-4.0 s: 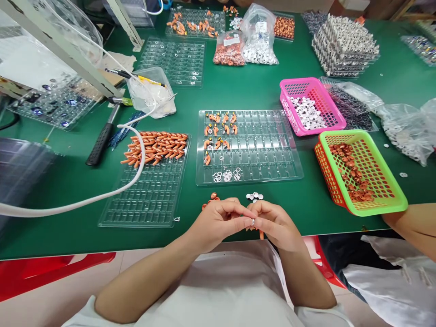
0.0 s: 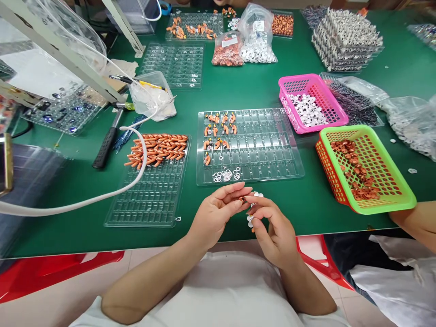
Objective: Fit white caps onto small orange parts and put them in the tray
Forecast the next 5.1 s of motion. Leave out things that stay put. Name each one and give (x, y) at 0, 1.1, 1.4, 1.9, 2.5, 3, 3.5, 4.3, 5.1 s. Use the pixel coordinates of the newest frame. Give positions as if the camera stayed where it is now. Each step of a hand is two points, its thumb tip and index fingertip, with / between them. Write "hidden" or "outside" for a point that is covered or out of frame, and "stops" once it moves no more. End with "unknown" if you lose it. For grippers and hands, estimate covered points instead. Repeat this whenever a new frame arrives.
orange earbud body with stem and white disc: (252, 223) (249, 223) (243, 219) (246, 209) (247, 212) (247, 213) (246, 212) stops
round orange cap: (242, 199) (242, 197) (238, 201) (242, 206) (243, 210) (243, 212) (242, 211) stops
left hand: (244, 200)/(245, 185) (241, 198)/(240, 195) (242, 205)/(245, 194) (245, 212)/(248, 202) (244, 213)/(251, 206) (243, 213)/(251, 210) (241, 217)/(245, 210) (245, 217)/(244, 213) (238, 216)/(239, 214)
right hand: (256, 220)/(253, 225) (253, 220)/(249, 223) (246, 223)/(241, 223) (254, 208)/(255, 216) (250, 211)/(252, 219) (248, 211)/(251, 218) (245, 210)/(249, 216) (248, 208)/(246, 204) (243, 211)/(241, 210)

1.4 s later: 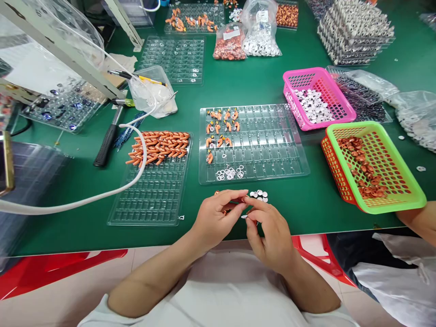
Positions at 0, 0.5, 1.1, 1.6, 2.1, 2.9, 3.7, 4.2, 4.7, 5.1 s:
orange earbud body with stem and white disc: (247, 219) (251, 209) (251, 211) (251, 213) (250, 212) (250, 213) (247, 213) (255, 207) (258, 211) (259, 216)
round orange cap: (243, 200) (246, 206) (247, 209) (247, 212) (246, 211) (245, 210) (242, 211) (248, 210) (251, 213) (251, 217)
left hand: (246, 204)/(249, 194) (249, 211)/(253, 201) (249, 212)/(256, 205) (248, 213)/(256, 210) (245, 216)/(249, 209) (249, 216)/(248, 213) (242, 216)/(243, 213) (251, 211)/(252, 209) (253, 213)/(258, 211) (252, 217)/(257, 216)
right hand: (251, 222)/(245, 223) (259, 207)/(260, 215) (254, 210)/(256, 219) (253, 210)/(256, 217) (250, 210)/(253, 215) (253, 208)/(250, 203) (248, 211)/(245, 210) (256, 211)/(253, 204) (255, 213)/(252, 212) (253, 216)/(255, 217)

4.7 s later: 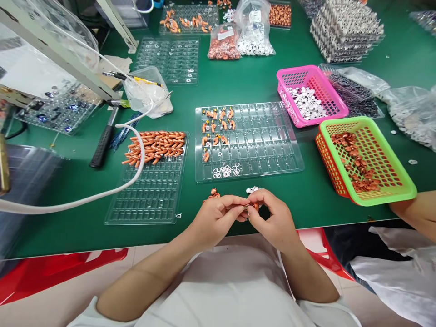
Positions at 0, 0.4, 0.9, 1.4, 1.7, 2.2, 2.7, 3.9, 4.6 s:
orange earbud body with stem and white disc: (253, 206) (254, 211) (255, 212) (253, 209) (249, 203) (243, 211) (244, 214) (253, 201) (254, 201)
round orange cap: (246, 208) (247, 212) (250, 212) (251, 211) (252, 205) (246, 212) (246, 214) (250, 199) (251, 198)
left hand: (247, 208)/(253, 205) (247, 212)/(252, 211) (243, 208)/(251, 210) (238, 215)/(254, 212) (245, 217)/(248, 215) (246, 215)/(252, 209) (248, 218)/(252, 217) (254, 204)/(255, 198) (256, 204)/(253, 198)
right hand: (250, 208)/(248, 207) (249, 211)/(251, 212) (262, 204)/(252, 192) (255, 207)/(252, 204) (260, 207)/(255, 202) (255, 214)/(245, 212) (256, 215)/(243, 214) (258, 206)/(254, 206) (260, 206)/(259, 204)

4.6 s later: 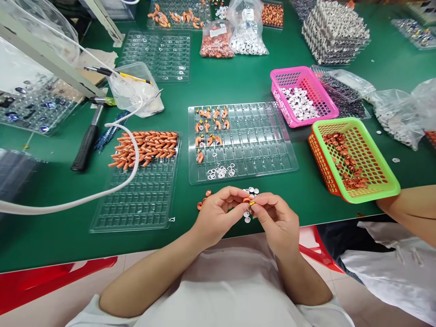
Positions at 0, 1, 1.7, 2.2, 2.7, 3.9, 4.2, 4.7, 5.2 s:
orange earbud body with stem and white disc: (250, 203) (249, 202) (247, 204) (244, 202) (243, 208) (247, 204) (245, 206) stops
left hand: (252, 206)/(249, 200) (247, 206)/(249, 199) (247, 208)/(251, 203) (244, 203)/(245, 200) (242, 209)/(243, 204) (241, 205)/(254, 201) (240, 209)/(254, 202) stops
right hand: (256, 207)/(255, 205) (255, 206)/(252, 205) (250, 205)/(251, 208) (248, 205)/(247, 208) (245, 206)/(248, 210) (250, 206)/(245, 203) (249, 207)/(243, 207) (248, 208)/(240, 207) (245, 206)/(239, 206)

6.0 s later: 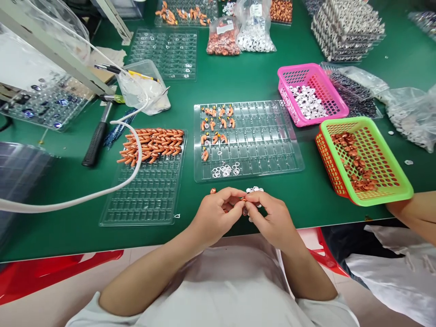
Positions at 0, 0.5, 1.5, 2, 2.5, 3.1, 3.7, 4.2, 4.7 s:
orange earbud body with stem and white disc: (245, 203) (246, 201) (250, 202) (251, 201) (252, 203) (251, 211) stops
round orange cap: (245, 200) (244, 206) (250, 204) (252, 203) (253, 204) (251, 212) stops
left hand: (244, 204)/(249, 199) (244, 199)/(247, 197) (247, 199)/(249, 196) (244, 203)/(253, 196) (249, 208)/(255, 205) (248, 213)/(253, 212) (245, 214)/(252, 215) (242, 212)/(253, 214) (240, 213)/(251, 215)
right hand: (249, 204)/(243, 206) (253, 209)/(251, 198) (253, 207)/(252, 204) (256, 206)/(257, 202) (255, 208)/(256, 202) (255, 217)/(252, 207) stops

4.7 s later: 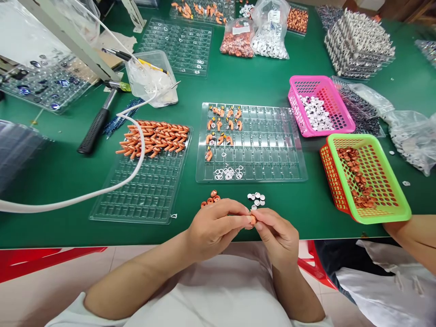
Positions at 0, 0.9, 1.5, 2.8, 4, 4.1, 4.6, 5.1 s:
orange earbud body with stem and white disc: (252, 220) (251, 221) (250, 222) (253, 220) (248, 218) (248, 218) (245, 212) (244, 213)
round orange cap: (252, 220) (251, 221) (250, 222) (253, 220) hidden hidden hidden (245, 214)
left hand: (244, 221)/(255, 225) (243, 222)/(254, 227) (243, 223)/(253, 227) (250, 219)/(251, 219) (255, 217)/(248, 212) (255, 217)/(247, 211) (253, 218)/(245, 204) (251, 219)/(244, 204)
right hand: (257, 224)/(254, 215) (254, 227)/(251, 217) (254, 228)/(249, 219) (259, 224)/(251, 218) (253, 223)/(247, 213) (253, 223)/(247, 213) (253, 225)/(243, 217) (252, 224)/(244, 218)

